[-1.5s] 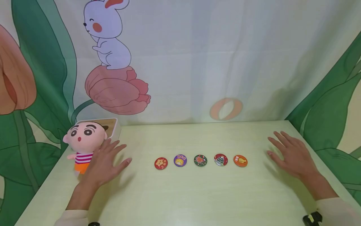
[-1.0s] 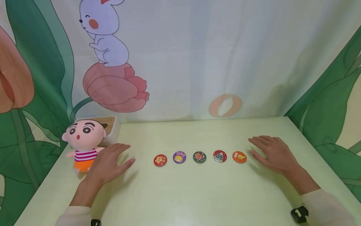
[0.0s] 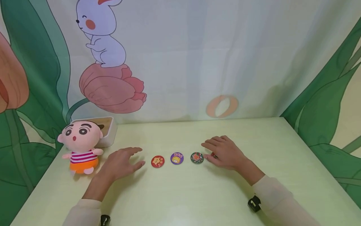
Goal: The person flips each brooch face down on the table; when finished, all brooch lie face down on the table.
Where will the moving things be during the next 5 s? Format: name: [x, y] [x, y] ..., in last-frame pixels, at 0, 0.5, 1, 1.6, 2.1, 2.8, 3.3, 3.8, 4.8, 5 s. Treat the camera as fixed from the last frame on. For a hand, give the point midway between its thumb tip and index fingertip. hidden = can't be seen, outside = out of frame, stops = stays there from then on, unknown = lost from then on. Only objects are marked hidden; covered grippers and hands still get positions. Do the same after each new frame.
left hand: [146, 152] [151, 154] [154, 154] [157, 154] [157, 156] [156, 158] [157, 159] [157, 158] stops
right hand: [202, 148] [185, 150] [173, 151] [162, 153] [162, 156] [161, 159] [161, 159] [161, 158] [161, 155] [163, 155]

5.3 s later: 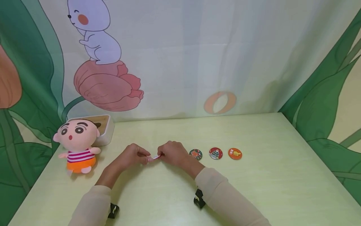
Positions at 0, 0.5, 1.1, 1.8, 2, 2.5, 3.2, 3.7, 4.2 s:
left hand: [154, 155] [153, 158] [152, 158] [152, 158] [153, 157] [166, 154] [174, 153] stops
right hand: [161, 154] [159, 158] [159, 158] [161, 154] [166, 151] [177, 149] [179, 153] stops

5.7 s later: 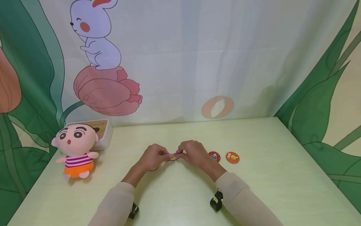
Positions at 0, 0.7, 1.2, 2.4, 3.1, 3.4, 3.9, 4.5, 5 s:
left hand: [172, 155] [173, 160] [173, 160] [182, 158] [189, 155] [189, 156] [190, 157] [189, 155] [192, 153]
right hand: [178, 152] [178, 159] [177, 159] [188, 156] [196, 154] [195, 156] [195, 157] [196, 156] [198, 154]

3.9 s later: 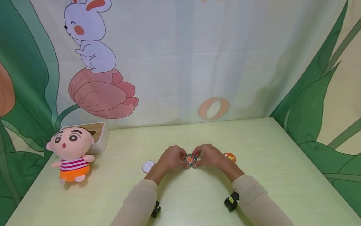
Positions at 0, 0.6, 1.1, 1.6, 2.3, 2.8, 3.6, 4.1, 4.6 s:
left hand: [187, 158] [186, 156] [189, 155] [189, 157] [188, 160] [188, 158] [201, 154] [206, 154] [206, 157]
right hand: [192, 158] [193, 157] [195, 156] [194, 158] [194, 160] [194, 159] [211, 154] stops

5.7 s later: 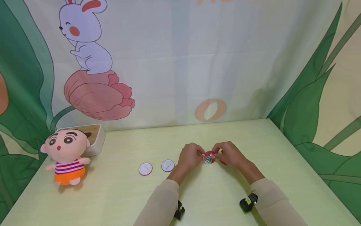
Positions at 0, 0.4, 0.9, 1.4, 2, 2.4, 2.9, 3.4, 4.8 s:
left hand: [202, 152] [205, 155] [205, 160] [207, 156] [217, 154] [219, 158] [220, 156] [220, 154] [220, 159]
right hand: [210, 153] [212, 153] [211, 160] [211, 158] [222, 153] [222, 156] [223, 156] [228, 152] [227, 158]

